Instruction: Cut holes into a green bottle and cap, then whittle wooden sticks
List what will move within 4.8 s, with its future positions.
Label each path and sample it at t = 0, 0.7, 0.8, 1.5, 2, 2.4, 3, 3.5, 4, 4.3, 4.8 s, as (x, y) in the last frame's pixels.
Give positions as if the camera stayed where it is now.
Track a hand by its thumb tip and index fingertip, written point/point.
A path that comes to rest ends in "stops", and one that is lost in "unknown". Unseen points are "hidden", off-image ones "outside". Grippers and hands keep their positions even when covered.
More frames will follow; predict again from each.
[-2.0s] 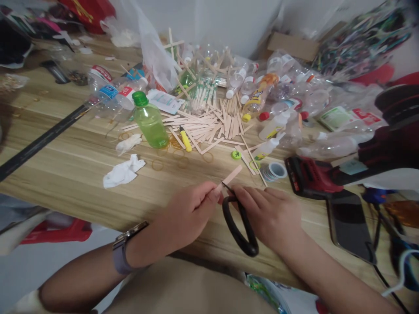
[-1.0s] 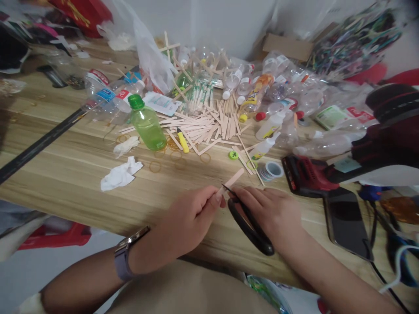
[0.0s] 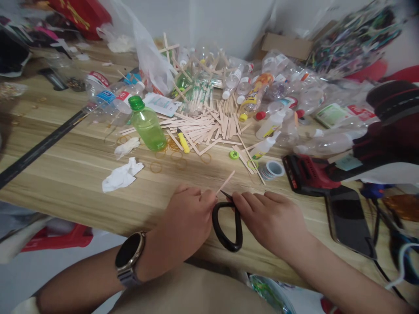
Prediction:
black scissors: (230, 218) (236, 210) (236, 212) (239, 214) (240, 215) (243, 199) (240, 209) (232, 193) stops
flat wooden craft stick with a hole: (223, 184) (223, 186) (223, 185) (225, 185) (200, 153) (217, 179) (205, 166) (211, 165) (207, 165) (203, 161) (209, 167)
long thin wooden skewer: (251, 159) (251, 159) (251, 159) (251, 159) (251, 159) (251, 159) (251, 159) (251, 159) (255, 132) (259, 108) (293, 158)
right hand: (243, 198)/(237, 203) (226, 197)/(226, 217) (225, 196)/(225, 221) (227, 196)/(227, 218) (227, 199)/(229, 222) (228, 197)/(231, 202) (224, 204)/(235, 223) (238, 161)/(241, 166) unknown

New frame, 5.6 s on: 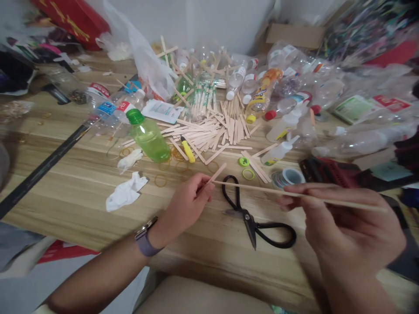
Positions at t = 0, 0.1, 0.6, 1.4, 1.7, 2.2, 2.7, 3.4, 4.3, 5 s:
flat wooden craft stick with a hole: (214, 177) (209, 174) (211, 177) (220, 188) (220, 188) (222, 190) (218, 189) (226, 199) (236, 221) (224, 224)
long thin wooden skewer: (295, 194) (287, 209) (253, 206) (285, 235) (280, 229) (241, 216) (238, 207) (307, 220) (248, 230) (321, 245)
left hand: (212, 184)/(213, 188) (209, 181)/(209, 184) (211, 189)/(212, 185) (217, 199)/(219, 200) (216, 200)/(220, 199) (217, 206)/(221, 196) (214, 202)/(216, 200) (225, 200)/(235, 201) (229, 228)/(239, 223) (240, 224)/(234, 235)
right hand: (299, 201)/(308, 198) (297, 216)/(297, 213) (281, 230)/(260, 208) (260, 224)/(248, 206) (262, 220)/(247, 208) (243, 217)/(237, 231) (251, 210)/(239, 210) (270, 215)/(255, 202) (246, 227)/(257, 249) (253, 227)/(249, 226)

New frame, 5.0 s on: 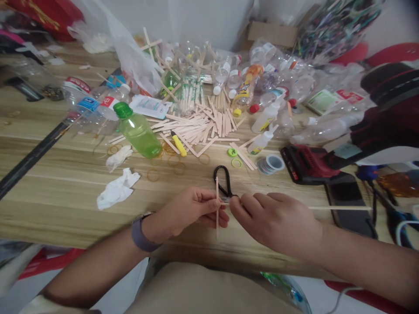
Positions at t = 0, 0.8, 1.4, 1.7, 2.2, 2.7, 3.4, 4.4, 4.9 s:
flat wooden craft stick with a hole: (217, 207) (219, 196) (225, 204) (224, 206) (227, 201) (229, 197) (231, 196) (198, 181) (196, 189)
long thin wooden skewer: (295, 208) (267, 202) (236, 209) (236, 210) (237, 209) (236, 211) (236, 213) (198, 157) (194, 163)
left hand: (231, 203)/(227, 215) (223, 198)/(226, 206) (230, 205)/(239, 206) (225, 201)/(235, 209) (224, 198)/(233, 208) (226, 195)/(227, 216) (227, 205)/(229, 221) (201, 187)/(203, 187) (197, 190)/(195, 187)
right hand: (243, 206)/(240, 206) (234, 199)/(235, 210) (237, 208)/(241, 228) (235, 209)/(238, 228) (236, 208)/(243, 226) (235, 209)/(241, 227) (235, 212)/(237, 230) (285, 221)/(266, 217) unknown

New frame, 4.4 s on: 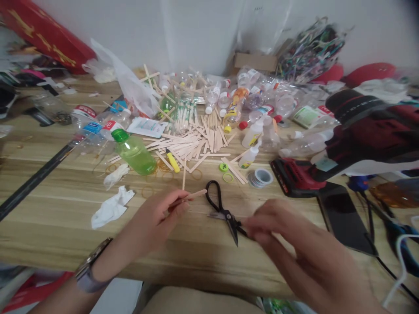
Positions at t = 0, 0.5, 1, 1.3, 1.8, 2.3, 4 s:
black scissors: (229, 217) (229, 217) (229, 217) (228, 215) (238, 209) (242, 205) (235, 214)
flat wooden craft stick with a hole: (189, 197) (189, 205) (186, 206) (176, 207) (169, 206) hidden hidden
long thin wooden skewer: (185, 174) (184, 180) (181, 179) (171, 176) (172, 170) stops
flat wooden craft stick: (199, 162) (199, 162) (199, 162) (199, 162) (201, 159) (212, 189) (209, 184)
left hand: (188, 203)/(192, 202) (187, 206)/(187, 202) (182, 209)/(184, 210) (174, 203)/(173, 204) (197, 164)/(194, 168) (202, 191)/(199, 196) (202, 191)/(197, 197)

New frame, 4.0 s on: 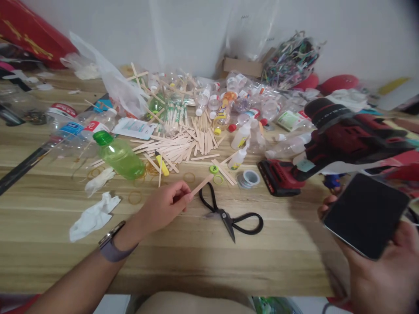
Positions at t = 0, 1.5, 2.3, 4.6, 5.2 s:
black smartphone: hidden (340, 207) (333, 207) (316, 211) (316, 211)

